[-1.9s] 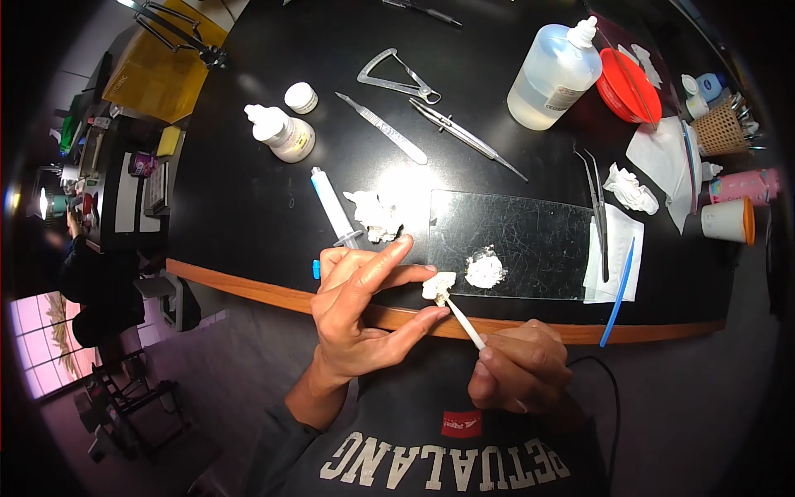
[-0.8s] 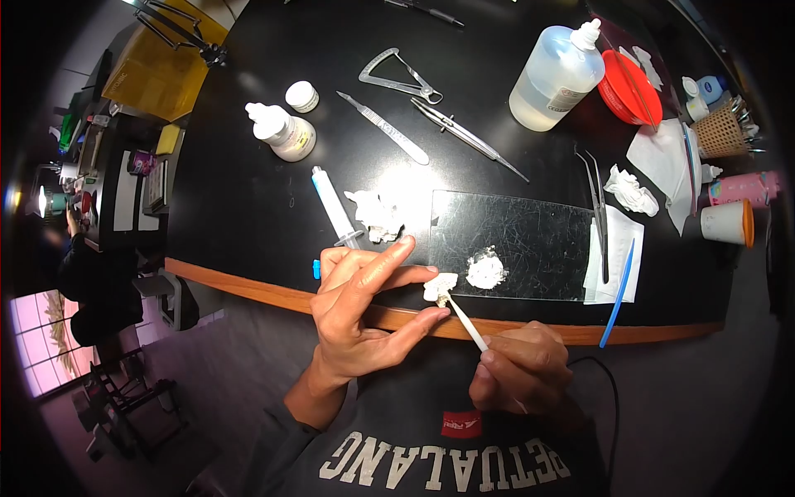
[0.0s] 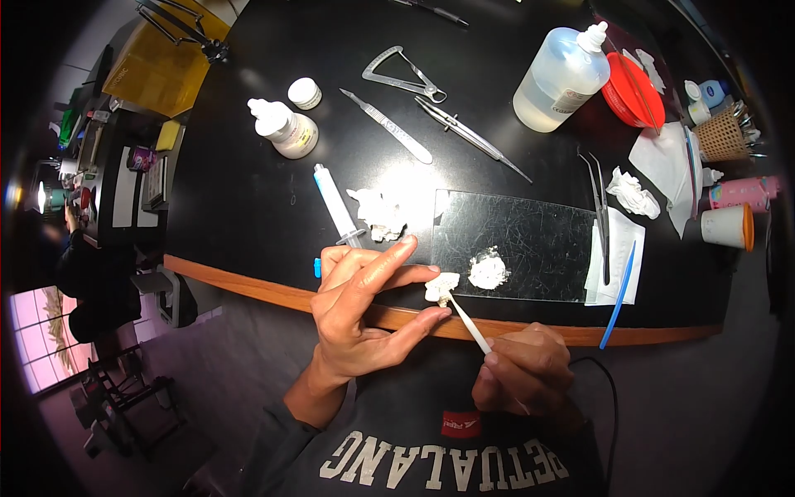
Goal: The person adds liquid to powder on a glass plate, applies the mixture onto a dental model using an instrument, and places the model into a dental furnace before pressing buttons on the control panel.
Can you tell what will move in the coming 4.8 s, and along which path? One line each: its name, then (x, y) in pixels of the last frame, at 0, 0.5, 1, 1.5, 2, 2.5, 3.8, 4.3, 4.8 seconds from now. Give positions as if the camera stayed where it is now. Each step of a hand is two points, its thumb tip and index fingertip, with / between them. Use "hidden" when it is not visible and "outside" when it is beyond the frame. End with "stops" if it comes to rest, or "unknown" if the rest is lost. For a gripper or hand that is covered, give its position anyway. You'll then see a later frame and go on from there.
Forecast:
white double-ended dental instrument: (484, 347) (536, 341) (486, 360) (481, 356) (484, 353) stops
right hand: (478, 364)/(486, 357) (523, 357)/(538, 350) (463, 392)/(490, 377) (459, 384)/(483, 371) (461, 381)/(487, 367) (465, 379)/(490, 366) (463, 378)/(487, 362) (471, 370)/(492, 363) (476, 358)/(486, 356)

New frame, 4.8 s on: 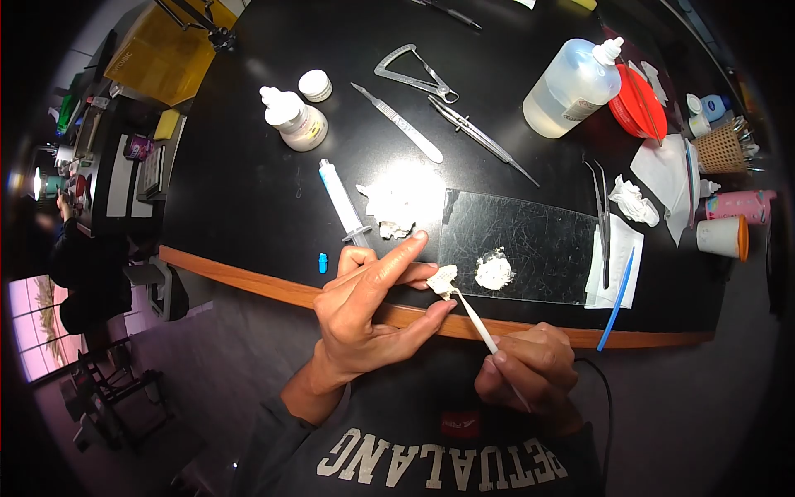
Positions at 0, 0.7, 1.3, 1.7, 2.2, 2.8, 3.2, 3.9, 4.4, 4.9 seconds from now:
small white dental model: (443, 281) (442, 279) (443, 280) (443, 279) (443, 280) (443, 280) (442, 282) (442, 293) (455, 321) (459, 330)
white double-ended dental instrument: (492, 347) (489, 345) (490, 345) (490, 348) (491, 346) (491, 345) (493, 347) (514, 337) (524, 324) (527, 331)
left hand: (443, 300)/(419, 230) (442, 298)/(422, 233) (442, 297)/(422, 233) (442, 298)/(420, 232) (443, 298)/(422, 232) (443, 299)/(423, 235) (446, 302)/(420, 231) (448, 302)/(418, 218) (457, 334)/(426, 256) (454, 349)/(436, 333)
right hand: (482, 357)/(495, 355) (478, 356)/(488, 351) (481, 354)/(491, 352) (482, 357)/(492, 354) (482, 354)/(493, 352) (484, 353)/(491, 351) (484, 356)/(495, 354) (505, 344)/(516, 332) (482, 329)/(490, 307) (478, 336)/(494, 319)

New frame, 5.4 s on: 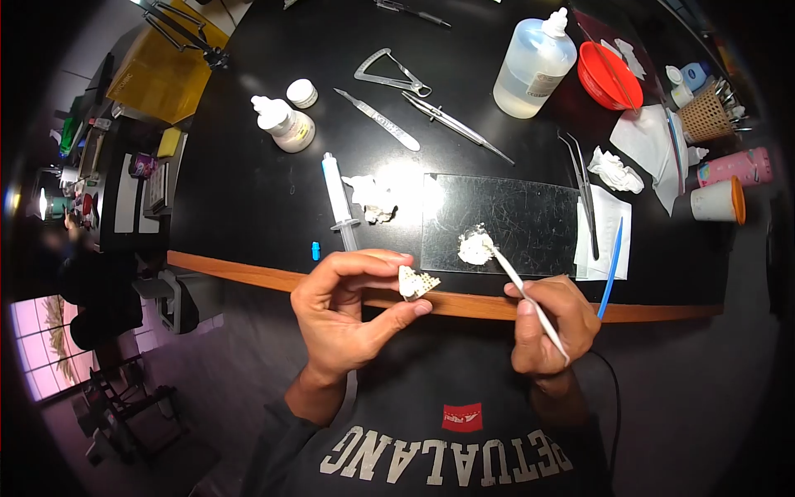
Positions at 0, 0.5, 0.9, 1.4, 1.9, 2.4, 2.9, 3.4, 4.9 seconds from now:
small white dental model: (416, 283) (408, 275) (405, 273) (400, 272) stops
white double-ended dental instrument: (529, 298) (518, 306) (505, 309) (461, 328) stops
left hand: (423, 307)/(393, 272) (419, 299)/(382, 263) (418, 296)/(378, 266) (411, 295)/(374, 275) (413, 297)/(372, 278) (416, 298)/(374, 279) (415, 298)/(374, 280) (416, 297)/(374, 279) (412, 286)/(361, 290)
right hand: (525, 299)/(525, 287) (516, 309)/(511, 294) (501, 320)/(504, 305) (460, 332)/(465, 329) (460, 333)/(466, 328) (459, 333)/(464, 328) (461, 330)/(465, 327) (459, 334)/(464, 331) (454, 335)/(457, 333)

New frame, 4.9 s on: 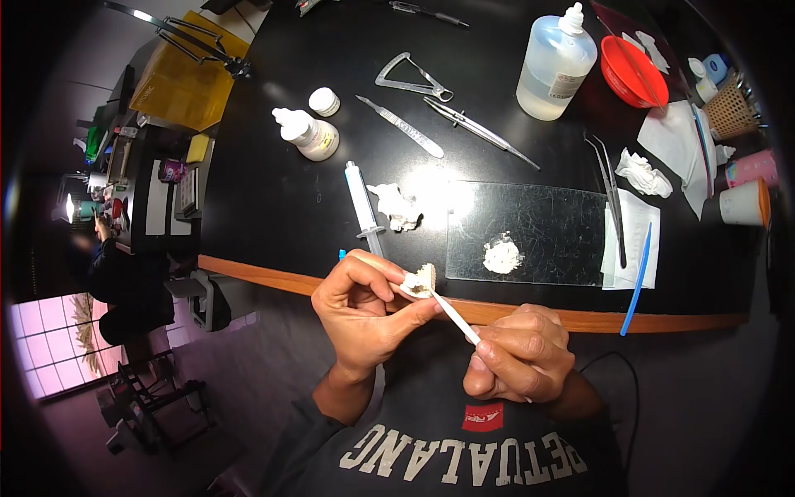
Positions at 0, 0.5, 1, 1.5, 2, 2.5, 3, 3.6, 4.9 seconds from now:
small white dental model: (419, 282) (419, 281) (427, 283) (441, 287) (448, 292) (446, 290) (448, 290) stops
white double-ended dental instrument: (477, 342) (475, 342) (536, 326) (548, 317) (517, 336) (512, 339) (512, 338) (512, 338) (551, 311)
left hand: (435, 296)/(385, 299) (439, 298)/(384, 300) (447, 301)/(397, 300) (448, 301)/(409, 303) (444, 304)/(417, 305) (445, 301)/(418, 305) (445, 303)/(417, 301) (445, 303)/(417, 301) (452, 302)/(430, 288)
right hand: (474, 346)/(476, 346) (471, 350)/(476, 347) (535, 337)/(542, 328) (548, 331)/(552, 316) (518, 347)/(521, 348) (511, 344)/(512, 348) (510, 343)/(513, 348) (511, 344)/(513, 346) (546, 313)/(552, 299)

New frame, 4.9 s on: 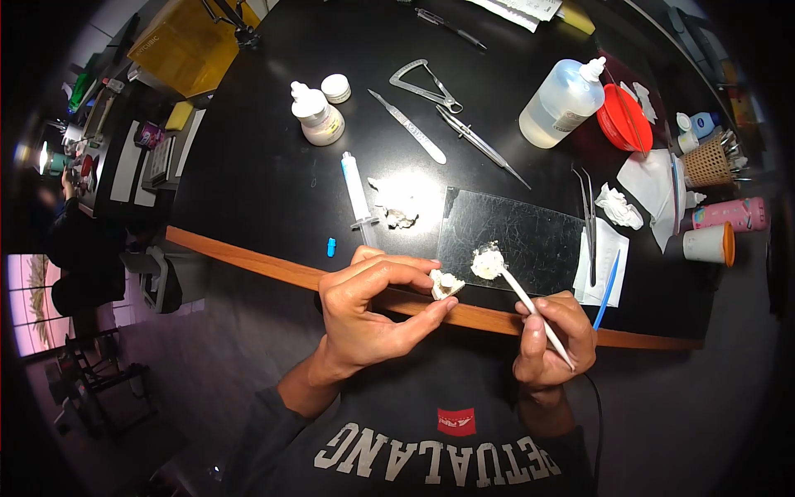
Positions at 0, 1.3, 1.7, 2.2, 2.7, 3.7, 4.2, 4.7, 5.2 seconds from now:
small white dental model: (445, 285) (429, 267) (429, 267) (429, 266) (422, 267) (350, 240) (174, 261) hidden (68, 424)
white double-ended dental instrument: (537, 314) (481, 335) (479, 332) (479, 331) (536, 300) (548, 234) hidden hidden hidden
left hand: (442, 301)/(426, 284) (428, 280)/(399, 278) (427, 278)/(399, 277) (426, 278)/(398, 277) (429, 279)/(393, 277) (359, 257)/(317, 254) (192, 287)/(155, 286) unknown
right hand: (531, 316)/(540, 303) (480, 339)/(485, 338) (473, 338)/(480, 335) (473, 337)/(480, 334) (521, 315)/(535, 306) (517, 284)/(548, 250) (267, 211)/(251, 192) unknown

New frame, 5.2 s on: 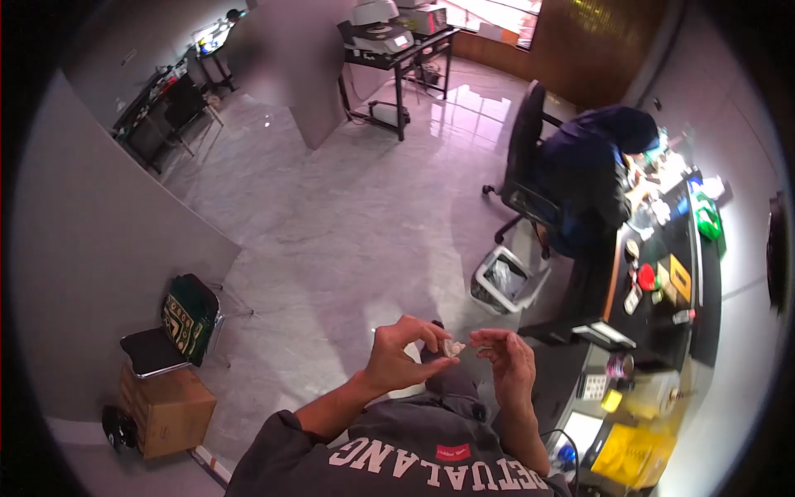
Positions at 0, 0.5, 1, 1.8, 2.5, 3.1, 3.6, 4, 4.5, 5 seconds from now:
small white dental model: (453, 348) (406, 136) (409, 49) (441, 12) (447, 6) (457, 6) stops
left hand: (454, 361)/(432, 350) (411, 142)/(394, 137) (410, 54)/(400, 48) (443, 14)/(436, 13) (450, 8)/(445, 6) (460, 8)/(456, 5) stops
right hand: (515, 333)/(482, 331) (430, 111)/(415, 124) (447, 47)/(436, 51) (456, 11)/(452, 12) (471, 7)/(469, 8) (447, 22)/(443, 18) (447, 20)/(444, 17) (447, 24)/(441, 21) (445, 25)/(439, 20) (451, 20)/(449, 20)

